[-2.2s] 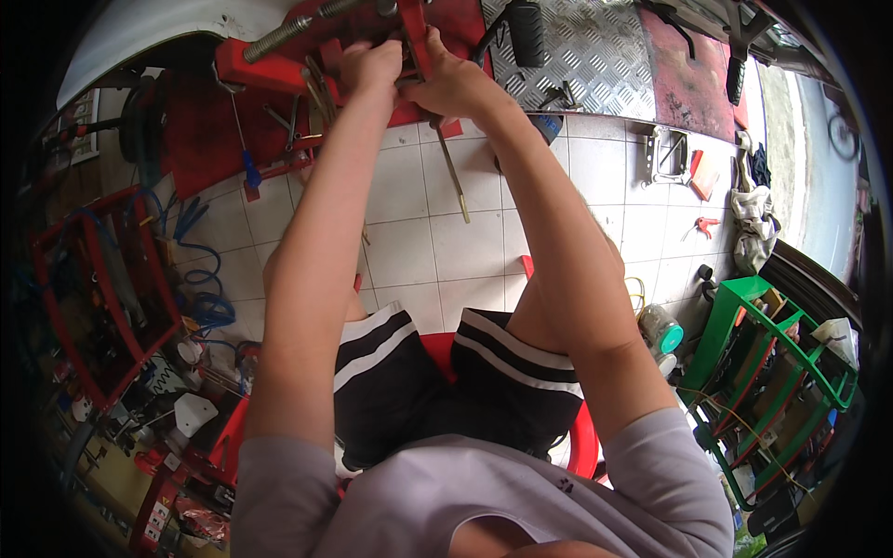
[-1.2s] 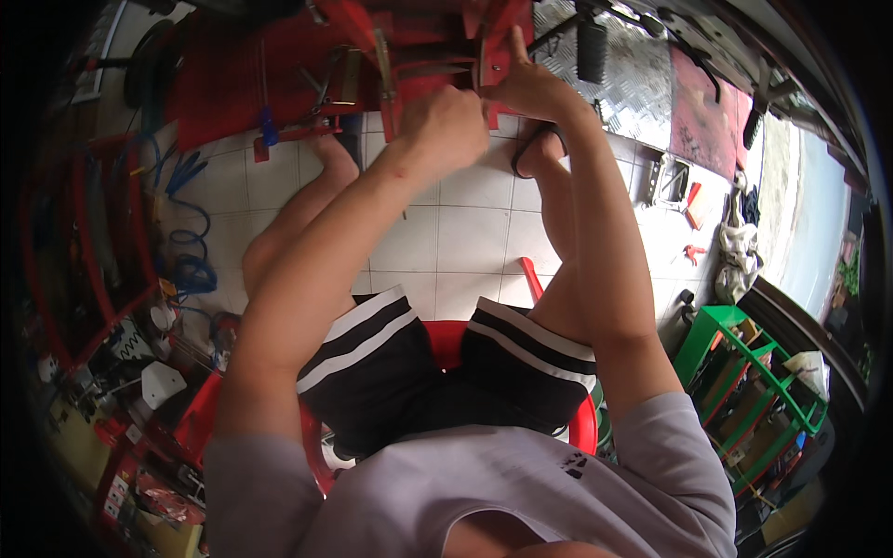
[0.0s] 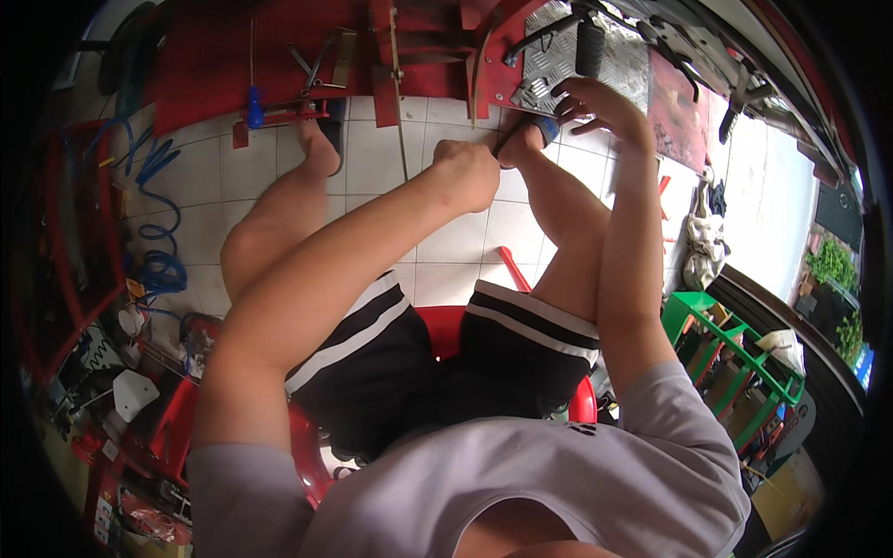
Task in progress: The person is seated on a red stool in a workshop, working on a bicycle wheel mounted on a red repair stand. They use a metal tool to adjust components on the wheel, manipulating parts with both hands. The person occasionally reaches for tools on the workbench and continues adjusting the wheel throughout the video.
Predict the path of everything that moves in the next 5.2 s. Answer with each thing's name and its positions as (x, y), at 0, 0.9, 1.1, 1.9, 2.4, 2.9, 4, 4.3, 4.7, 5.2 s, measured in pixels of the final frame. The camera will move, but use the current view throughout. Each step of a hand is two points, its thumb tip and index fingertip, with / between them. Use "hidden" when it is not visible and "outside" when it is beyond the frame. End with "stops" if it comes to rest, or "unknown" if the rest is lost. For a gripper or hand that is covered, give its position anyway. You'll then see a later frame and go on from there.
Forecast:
brass-colored bent metal bracket: (343, 59) (343, 59) (343, 59) (343, 59) (343, 59) (343, 59) (343, 59) (343, 59) (343, 59) (296, 80)
small metal bolt: hidden hidden hidden hidden hidden (575, 96) (541, 90) (545, 88) (551, 97) hidden
left hand: (483, 189)/(470, 185) (478, 202)/(483, 194) (474, 196)/(474, 198) (473, 226)/(475, 225) (475, 238)/(479, 220) (480, 234)/(485, 218) (504, 236)/(499, 233) (381, 75)/(349, 96) (327, 93)/(331, 82) (287, 79)/(288, 69)
right hand: (562, 86)/(553, 96) (551, 129)/(552, 134) (587, 110)/(589, 106) (574, 113)/(582, 107) (565, 105)/(577, 104) (563, 98)/(565, 96) (531, 91)/(533, 83) (537, 92)/(539, 85) (546, 100)/(542, 92) (495, 133)/(498, 133)

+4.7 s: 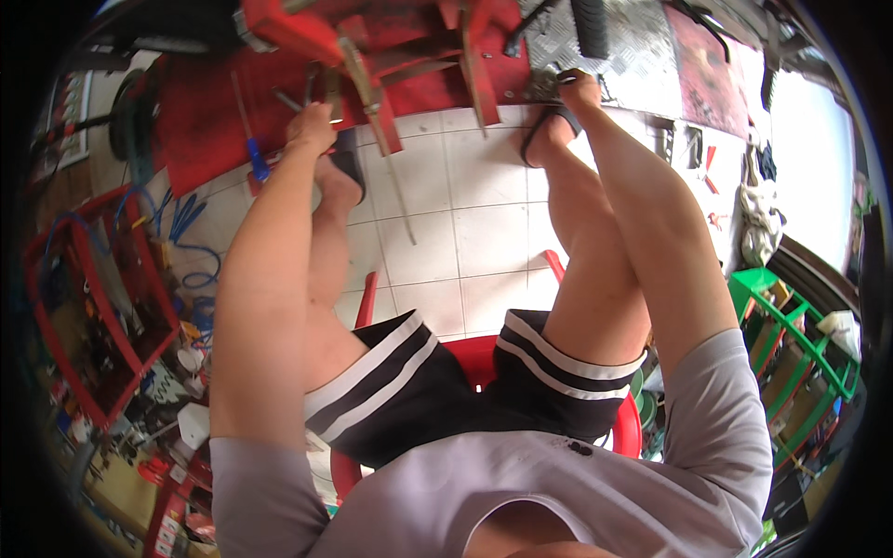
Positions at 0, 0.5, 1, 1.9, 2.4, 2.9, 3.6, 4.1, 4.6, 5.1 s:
brass-colored bent metal bracket: (331, 89) (280, 133) (374, 245) (428, 129) (472, 108) (466, 133) (429, 173) (431, 192) (434, 202) (427, 217)
long flat metal lever: (392, 174) (392, 174) (392, 174) (392, 174) (393, 160) (393, 183) (392, 213) stops
left hand: (326, 128)/(328, 115) (271, 134)/(271, 122) (296, 256)/(316, 221) (342, 137)/(348, 135) (414, 181)/(415, 189) (402, 191)/(410, 204) (398, 220)/(416, 219) stops
right hand: (562, 85)/(556, 76) (504, 142)/(509, 139) (402, 286)/(380, 252) (455, 157)/(461, 150) (483, 145)/(482, 136) (464, 153)/(499, 154) (426, 192)/(462, 167) (435, 211)/(466, 198) (436, 217)/(478, 209) (426, 230)/(475, 222)

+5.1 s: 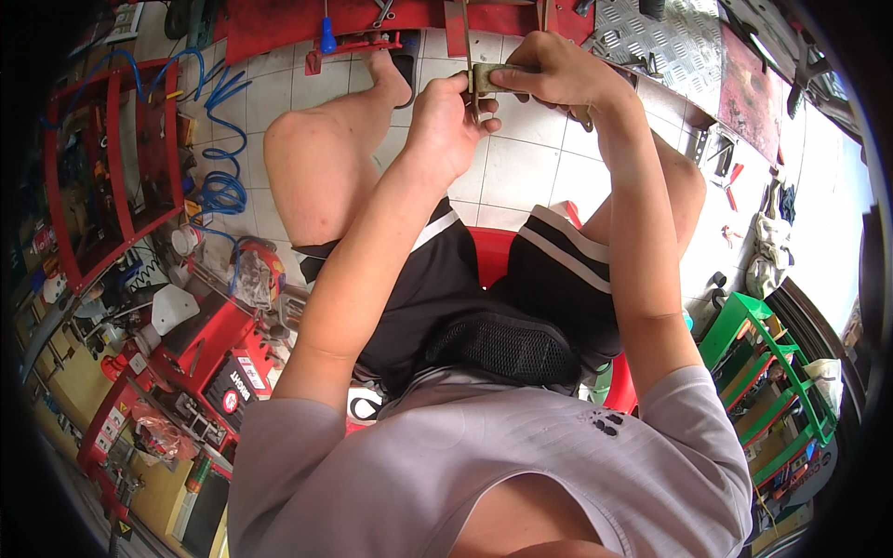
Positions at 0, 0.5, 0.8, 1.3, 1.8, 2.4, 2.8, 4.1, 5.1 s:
brass-colored bent metal bracket: (491, 78) (486, 83) (463, 75) (459, 74) (523, 93) (429, 95) (443, 95) (486, 80) (478, 89)
long flat metal lever: (469, 59) (467, 64) (470, 48) (471, 42) (493, 22) hidden hidden (468, 57) (472, 51)
small metal nut: hidden hidden hidden hidden hidden (595, 33) (604, 35) (452, 79) (463, 82)
left hand: (468, 79)/(486, 79) (466, 75)/(486, 75) (453, 80)/(470, 75) (441, 73)/(449, 73) outside (589, 36)/(597, 30) (604, 37)/(613, 35) (438, 79)/(445, 81) (447, 84)/(458, 77)
right hand: (491, 79)/(531, 94) (487, 83)/(515, 94) (462, 90)/(469, 89) (448, 83)/(477, 88) (439, 85)/(440, 83) (359, 81)/(363, 68) (393, 81)/(397, 63) (495, 91)/(494, 83) (493, 93)/(493, 91)

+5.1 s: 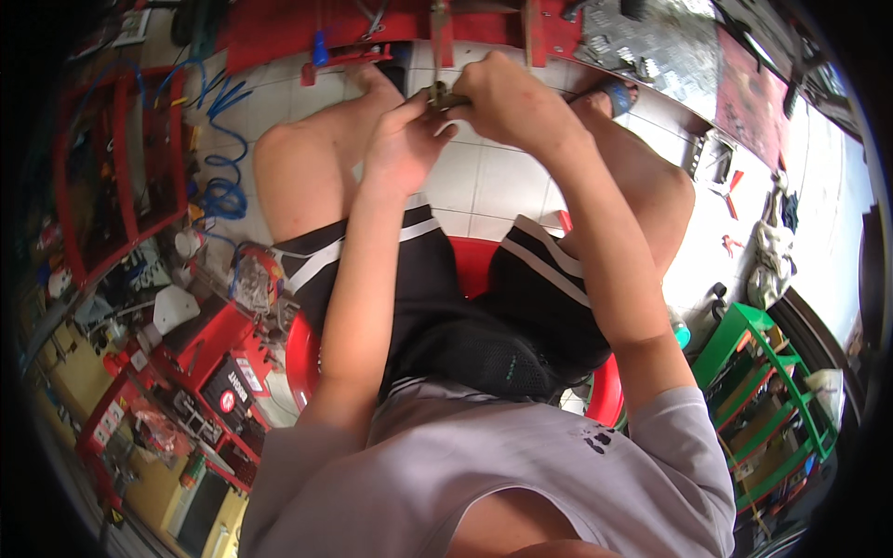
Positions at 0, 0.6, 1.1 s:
left hand: (421, 97)/(432, 89) (434, 96)/(429, 91) (453, 98)/(440, 92)

